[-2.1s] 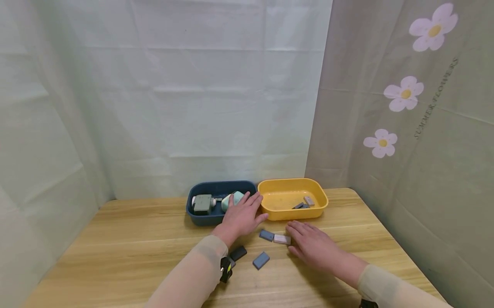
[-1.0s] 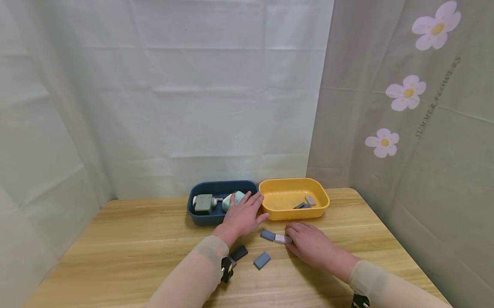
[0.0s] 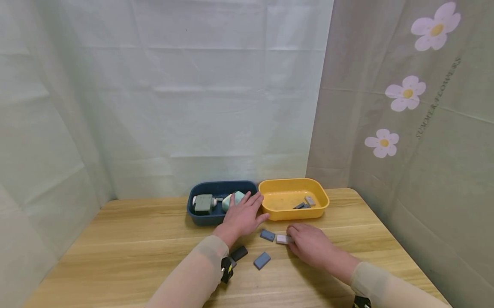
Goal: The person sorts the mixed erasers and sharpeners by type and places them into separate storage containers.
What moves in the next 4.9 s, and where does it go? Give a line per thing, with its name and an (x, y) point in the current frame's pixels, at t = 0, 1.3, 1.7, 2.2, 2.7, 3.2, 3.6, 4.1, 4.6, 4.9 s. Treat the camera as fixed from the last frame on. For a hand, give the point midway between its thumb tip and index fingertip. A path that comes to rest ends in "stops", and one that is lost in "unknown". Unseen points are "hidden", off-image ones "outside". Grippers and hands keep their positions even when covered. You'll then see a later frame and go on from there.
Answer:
white eraser: (283, 240) (293, 223) (295, 213) (296, 202) (294, 196) (292, 191) (290, 189) (289, 190) stops
right hand: (281, 241) (291, 227) (292, 216) (294, 206) (292, 200) (290, 196) (288, 193) (287, 192) (288, 195) (287, 197)

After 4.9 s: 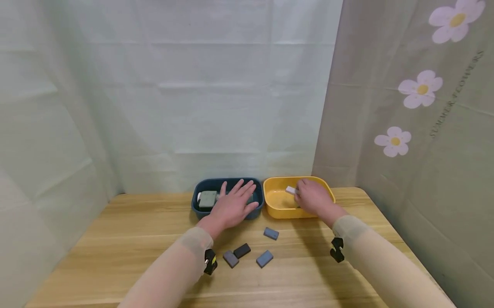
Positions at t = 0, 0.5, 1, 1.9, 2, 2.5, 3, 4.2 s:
white eraser: (292, 191) (291, 194) (290, 202) stops
left hand: (248, 195) (241, 197) (223, 194) (201, 193) (200, 193) unknown
right hand: (290, 194) (290, 197) (285, 195) (276, 197) (274, 199) (271, 210) (267, 223) (268, 237)

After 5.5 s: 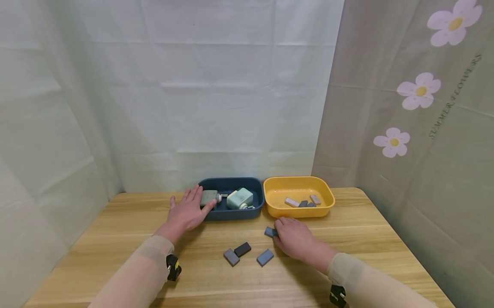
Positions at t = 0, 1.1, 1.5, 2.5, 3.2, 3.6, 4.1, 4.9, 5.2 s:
blue eraser: (271, 233) (277, 228) (278, 224) (285, 205) (288, 196) (287, 195) (287, 195) (287, 208) (287, 208)
right hand: (268, 236) (273, 232) (275, 228) (282, 210) (284, 202) stops

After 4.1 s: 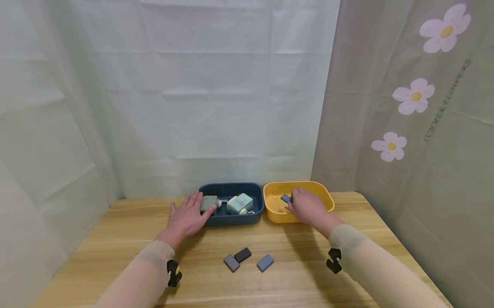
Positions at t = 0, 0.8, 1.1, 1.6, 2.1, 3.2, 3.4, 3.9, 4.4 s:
blue eraser: (287, 199) (287, 212) stops
right hand: (284, 205) (286, 207) (285, 208) (278, 208) (275, 216) (261, 253) (260, 257) (259, 262) (261, 266)

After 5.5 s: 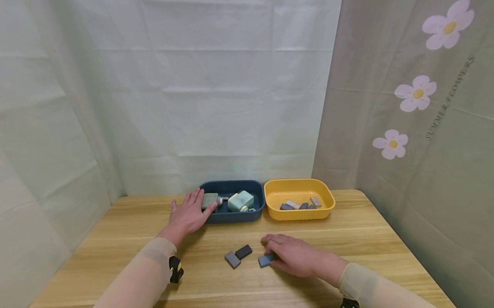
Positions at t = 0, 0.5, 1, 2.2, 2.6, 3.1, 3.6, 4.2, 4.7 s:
blue eraser: (267, 259) (268, 255) (272, 243) (284, 217) (289, 208) (289, 200) (292, 194) (294, 192) (294, 206)
right hand: (260, 261) (263, 256) (266, 245) (280, 219) (284, 212) (285, 203) (286, 197) (290, 195) (284, 191)

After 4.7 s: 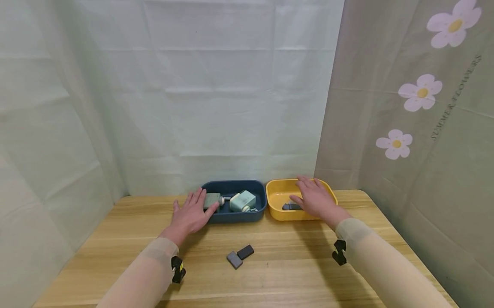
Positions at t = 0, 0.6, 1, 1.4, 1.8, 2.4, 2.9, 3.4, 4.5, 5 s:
right hand: (285, 191) (265, 200) (253, 211) (246, 222) (242, 229) (239, 239) (238, 247) (238, 249) (241, 253) (244, 248)

